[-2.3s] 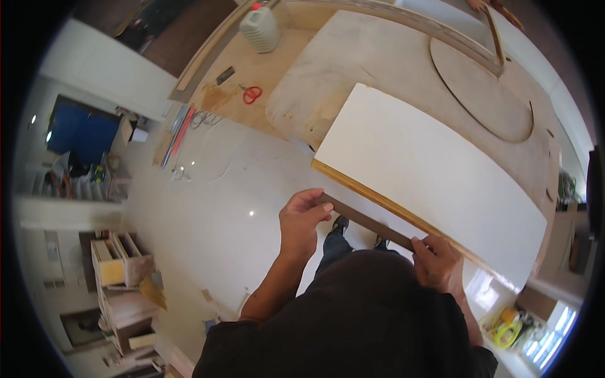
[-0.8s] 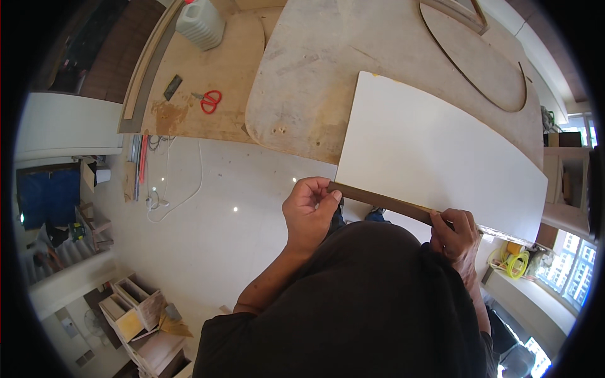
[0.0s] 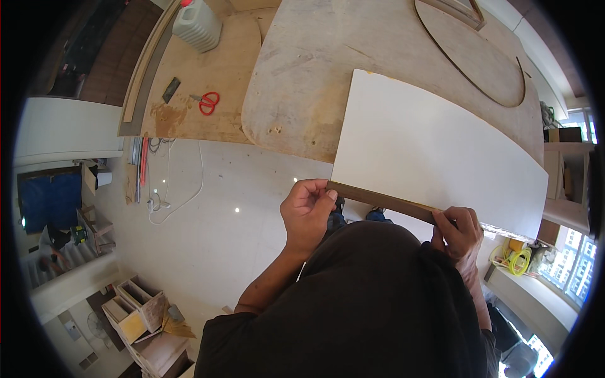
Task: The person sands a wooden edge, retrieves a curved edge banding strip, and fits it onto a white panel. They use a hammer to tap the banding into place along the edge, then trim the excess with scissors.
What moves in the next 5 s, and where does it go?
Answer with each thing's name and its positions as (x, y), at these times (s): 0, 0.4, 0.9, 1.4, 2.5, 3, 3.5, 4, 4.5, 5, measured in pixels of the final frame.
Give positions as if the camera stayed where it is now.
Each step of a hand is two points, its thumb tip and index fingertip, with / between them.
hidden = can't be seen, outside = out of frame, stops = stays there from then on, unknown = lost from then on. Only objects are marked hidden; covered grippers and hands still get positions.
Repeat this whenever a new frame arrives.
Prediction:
dark brown edge banding strip: (402, 206) (402, 206) (401, 205) (403, 206) (410, 209) (414, 210) stops
left hand: (332, 192)/(327, 184) (330, 189)/(328, 184) (329, 184)/(328, 184) (328, 183)/(327, 183) (353, 192)/(329, 164) (358, 201)/(361, 190) (355, 202)/(360, 193) (357, 202)/(359, 193) (357, 202)/(356, 193) (390, 216)/(396, 204)

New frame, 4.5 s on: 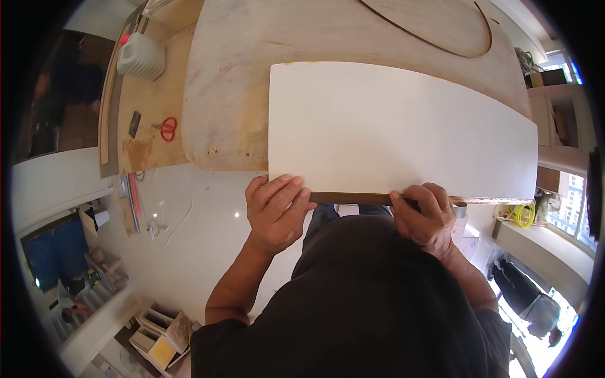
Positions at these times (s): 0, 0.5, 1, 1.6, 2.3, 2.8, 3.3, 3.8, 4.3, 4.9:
dark brown edge banding strip: (376, 199) (378, 199) (379, 200) (373, 197) (370, 197) (383, 197) (405, 204) (404, 200) (404, 199) (418, 199)
left hand: (312, 200)/(307, 193) (349, 209)/(350, 196) (351, 204)/(350, 194) (352, 201)/(351, 193) (306, 192)/(295, 185) (369, 198)/(366, 180) (362, 199)/(360, 181) (363, 199)/(366, 184) (368, 205)/(376, 193) (391, 205)/(404, 196)
right hand: (403, 205)/(395, 195) (400, 206)/(394, 195) (399, 206)/(395, 195) (401, 206)/(387, 196) (405, 207)/(390, 195) (403, 208)/(394, 192) (447, 230)/(450, 211) (445, 210)/(443, 195) (446, 207)/(443, 192) (450, 206)/(442, 191)

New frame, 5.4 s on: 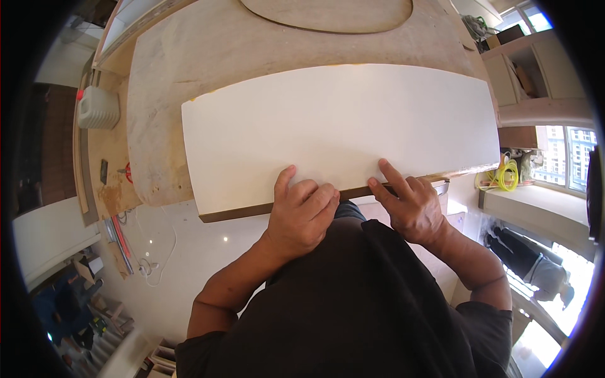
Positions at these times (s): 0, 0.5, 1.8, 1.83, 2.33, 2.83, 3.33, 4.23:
dark brown edge banding strip: (354, 193) (362, 191) (376, 188) (375, 188) (396, 185) (401, 185) (410, 180) (401, 182)
left hand: (327, 204)/(333, 195) (338, 202)/(348, 191) (350, 200)/(362, 189) (350, 201)/(361, 189) (370, 200)/(382, 184) (379, 198)/(392, 185) (384, 193)/(400, 181) (382, 189)/(392, 181)
right hand: (393, 197)/(376, 180) (390, 200)/(376, 178) (423, 196)/(409, 175) (423, 196)/(409, 175) (430, 195)/(414, 175) (425, 197)/(414, 175) (464, 193)/(455, 176) (459, 185)/(448, 166)

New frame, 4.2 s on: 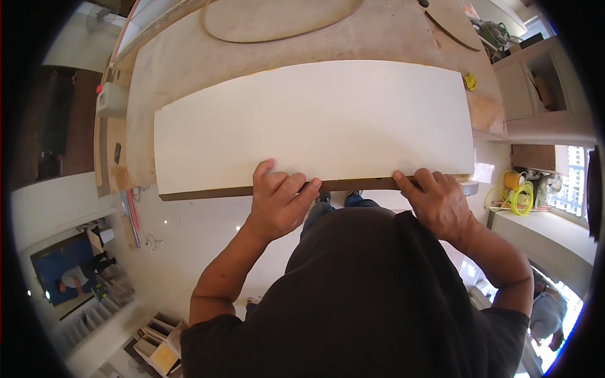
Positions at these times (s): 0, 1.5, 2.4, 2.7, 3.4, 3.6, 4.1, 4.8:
dark brown edge banding strip: (333, 185) (359, 181) (306, 183) (297, 183) (300, 182) (303, 183) (356, 177) (353, 177)
left hand: (312, 190)/(317, 183) (343, 189)/(351, 177) (359, 175)/(367, 177) (355, 159)/(366, 158) (360, 174)/(364, 175) (356, 173)/(362, 175) (350, 148)/(351, 147) (352, 159)/(354, 159)
right hand: (416, 197)/(398, 172) (409, 185)/(401, 170) (408, 194)/(400, 168) (407, 192)/(400, 174) stops

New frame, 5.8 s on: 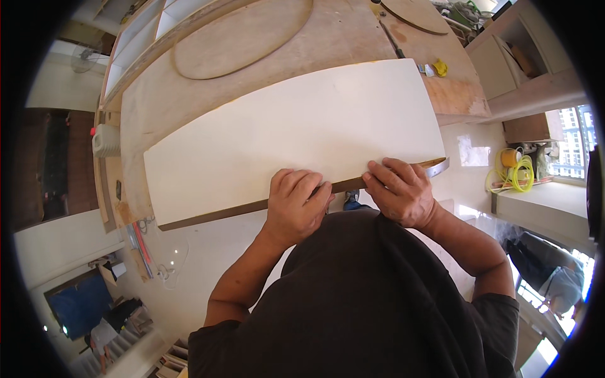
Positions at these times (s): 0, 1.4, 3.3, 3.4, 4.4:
dark brown edge banding strip: (333, 187) (278, 202) (289, 201) (289, 201) (307, 195)
left hand: (328, 196)/(329, 185) (343, 196)/(346, 184) (356, 192)/(360, 178) (356, 192)/(360, 178) (380, 182)/(391, 171)
right hand: (380, 189)/(371, 176) (404, 182)/(398, 170) (424, 179)/(421, 167) (424, 179)/(421, 167) (426, 178)/(430, 162)

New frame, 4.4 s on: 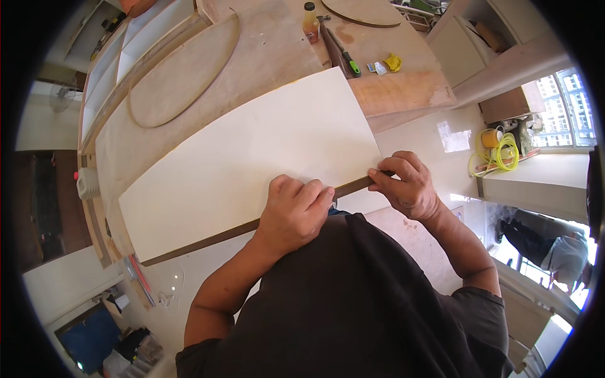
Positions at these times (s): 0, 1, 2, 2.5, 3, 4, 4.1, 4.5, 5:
claw hammer with dark handle: (332, 44) (332, 44) (332, 44) (329, 43) (355, 22) (292, 254) (329, 245) (376, 230) (382, 212)
left hand: (323, 203)/(329, 191) (324, 204)/(329, 195) (327, 185)/(318, 161) (326, 169)/(313, 158) (309, 158)/(294, 152) (320, 253)/(298, 242) (345, 247)/(319, 235) (376, 238)/(355, 229) (379, 223)/(359, 216)
right hand: (374, 190)/(373, 174) (371, 180)/(370, 163) (360, 77)/(364, 82) (329, 67)/(336, 60) (356, 39)/(360, 40) (282, 106)/(279, 80) (273, 112)/(265, 78) (269, 138)/(245, 105) (264, 137)/(242, 108)

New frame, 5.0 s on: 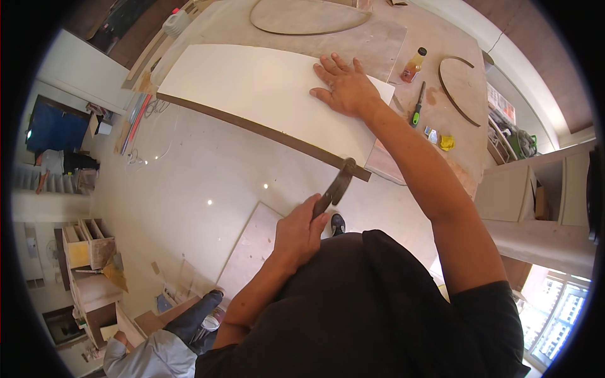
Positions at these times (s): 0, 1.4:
claw hammer with dark handle: (334, 191) (311, 183)
left hand: (326, 214)/(318, 196) (312, 205)/(307, 196)

